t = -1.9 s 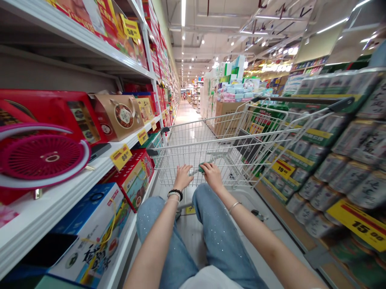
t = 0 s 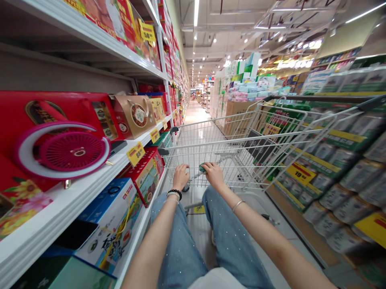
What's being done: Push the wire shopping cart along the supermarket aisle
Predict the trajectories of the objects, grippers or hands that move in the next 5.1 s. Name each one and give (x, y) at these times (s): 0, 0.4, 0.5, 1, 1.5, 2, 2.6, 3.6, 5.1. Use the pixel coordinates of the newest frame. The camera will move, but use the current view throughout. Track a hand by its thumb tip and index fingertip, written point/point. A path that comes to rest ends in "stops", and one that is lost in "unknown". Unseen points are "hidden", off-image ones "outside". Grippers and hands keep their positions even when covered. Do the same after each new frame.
green cleaning cloth: (203, 168) (202, 161) (201, 166) (200, 167) (197, 169) (199, 165) (199, 167) (196, 165) (197, 170)
left hand: (186, 173)/(190, 169) (187, 176)/(190, 170) (188, 176)/(190, 169) (189, 177)/(191, 170) (190, 177)/(192, 170) (193, 177)/(195, 170) (187, 177)/(192, 171) (187, 179)/(187, 172) (191, 181)/(193, 174)
right hand: (207, 170)/(201, 166) (207, 165)/(199, 161) (206, 169)/(199, 167) (205, 169)/(197, 167) (200, 171)/(194, 168) (203, 168)/(196, 165) (204, 170)/(198, 169) (201, 169)/(192, 165) (203, 174)/(194, 171)

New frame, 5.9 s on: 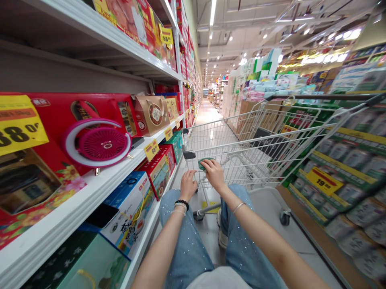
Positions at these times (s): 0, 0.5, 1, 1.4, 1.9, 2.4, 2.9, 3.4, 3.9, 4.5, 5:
green cleaning cloth: (203, 164) (200, 165) (197, 166) (196, 170) (195, 169) (195, 163) (196, 158) (198, 161) (201, 160) (209, 158) (211, 157)
left hand: (193, 182)/(197, 171) (193, 181)/(195, 172) (190, 180)/(195, 170) (186, 184)/(193, 171) (185, 184)/(192, 171) (184, 175)/(187, 160) (186, 166)/(190, 151) (188, 166)/(189, 152) stops
right hand: (208, 169)/(199, 165) (206, 171)/(197, 165) (203, 171)/(194, 166) (200, 173)/(192, 169) (200, 172)/(191, 168) (201, 167)/(192, 162) (201, 163)/(193, 157) (204, 164)/(195, 160) (209, 165)/(199, 160) (215, 164)/(205, 158) (218, 165)/(208, 159)

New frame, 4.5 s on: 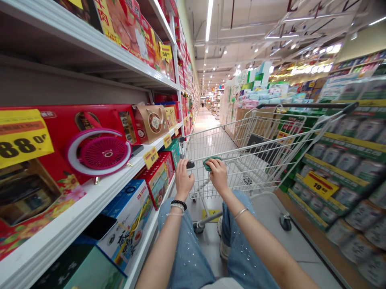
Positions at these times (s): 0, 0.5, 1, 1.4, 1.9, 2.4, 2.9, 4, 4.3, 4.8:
wire shopping cart: (240, 157) (239, 155) (239, 157) (238, 155) (236, 155) (237, 155) (235, 153) (231, 153) (230, 152) (227, 152)
green cleaning cloth: (207, 164) (209, 164) (214, 163) (217, 163) (221, 158) (221, 159) (218, 158) (223, 155) (225, 156) (233, 159)
left hand: (188, 174)/(188, 159) (188, 173)/(189, 160) (187, 173)/(189, 160) (200, 180)/(204, 167) (211, 174)/(212, 160) (210, 173)/(212, 161) (207, 174)/(210, 161) (203, 174)/(207, 162) (202, 173)/(206, 161) (199, 173)/(203, 161)
right hand: (213, 170)/(204, 164) (217, 171)/(207, 165) (220, 168)/(210, 163) (223, 167)/(213, 163) (227, 165)/(217, 158) (227, 165)/(217, 158) (225, 166)/(215, 159) (230, 162)/(220, 156) (232, 162)/(222, 156) (238, 165)/(230, 158)

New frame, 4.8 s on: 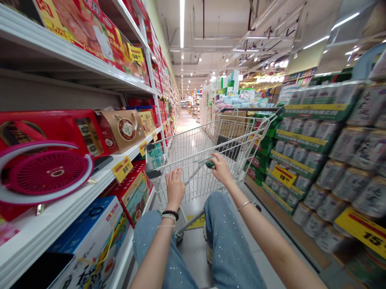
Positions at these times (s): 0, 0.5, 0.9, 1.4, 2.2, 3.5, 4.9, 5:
wire shopping cart: (204, 157) (203, 158) (206, 157) (209, 158) (214, 158) (212, 160) stops
green cleaning cloth: (210, 164) (205, 166) (202, 167) (203, 169) (198, 170) (194, 160) (199, 160) (199, 161)
left hand: (178, 182)/(180, 169) (175, 187)/(177, 170) (172, 188)/(172, 170) (172, 187)/(172, 170) (172, 181)/(172, 166) (187, 172)/(188, 162) stops
right hand: (215, 169)/(207, 163) (211, 169)/(204, 164) (208, 171)/(202, 166) (208, 172)/(202, 168) (202, 174)/(198, 172) (196, 164)/(190, 160) (203, 164)/(195, 160) (203, 164)/(195, 161)

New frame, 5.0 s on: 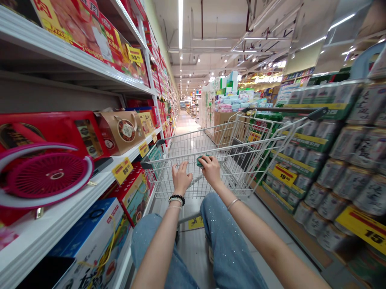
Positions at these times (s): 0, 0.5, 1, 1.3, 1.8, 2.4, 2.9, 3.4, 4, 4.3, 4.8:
wire shopping cart: (213, 160) (211, 159) (210, 160) (209, 159) stops
green cleaning cloth: (200, 161) (200, 160) (206, 158) (209, 157) (214, 157) (217, 155) (220, 158) (225, 155) (223, 155) (224, 155) (230, 152)
left hand: (187, 173)/(188, 162) (187, 172)/(189, 162) (187, 173)/(188, 162) (186, 173)/(188, 162) (186, 173)/(188, 162) (186, 172)/(187, 162) (185, 172)/(186, 162) (214, 169)/(217, 157) (214, 166)/(217, 155) stops
right hand: (204, 164)/(197, 161) (206, 165)/(198, 161) (210, 162)/(202, 159) (215, 164)/(206, 155) (221, 166)/(211, 156) (224, 163)/(214, 155) (228, 162)/(218, 154) (232, 162)/(222, 153) (230, 160)/(221, 152) (230, 159)/(220, 152) (234, 157)/(224, 151)

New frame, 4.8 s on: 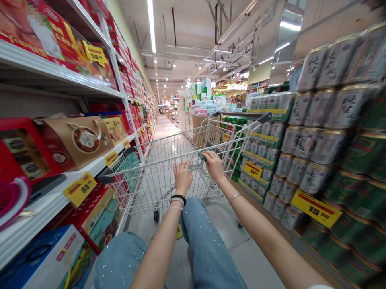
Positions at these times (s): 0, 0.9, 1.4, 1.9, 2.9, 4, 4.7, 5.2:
green cleaning cloth: (203, 156) (208, 155) (215, 155) (214, 154) (218, 150) (199, 148) (199, 150) (189, 151)
left hand: (188, 172)/(191, 161) (187, 173)/(189, 161) (186, 173)/(187, 161) (186, 173)/(186, 162) (201, 167)/(203, 164) (198, 171)/(202, 166) (181, 162)/(183, 153) (183, 163)/(184, 153)
right hand: (208, 161)/(198, 155) (216, 161)/(206, 155) (220, 160)/(210, 153) (222, 161)/(212, 154) (221, 158)/(210, 150) (204, 156)/(194, 143) (204, 158)/(194, 149) (193, 158)/(184, 147)

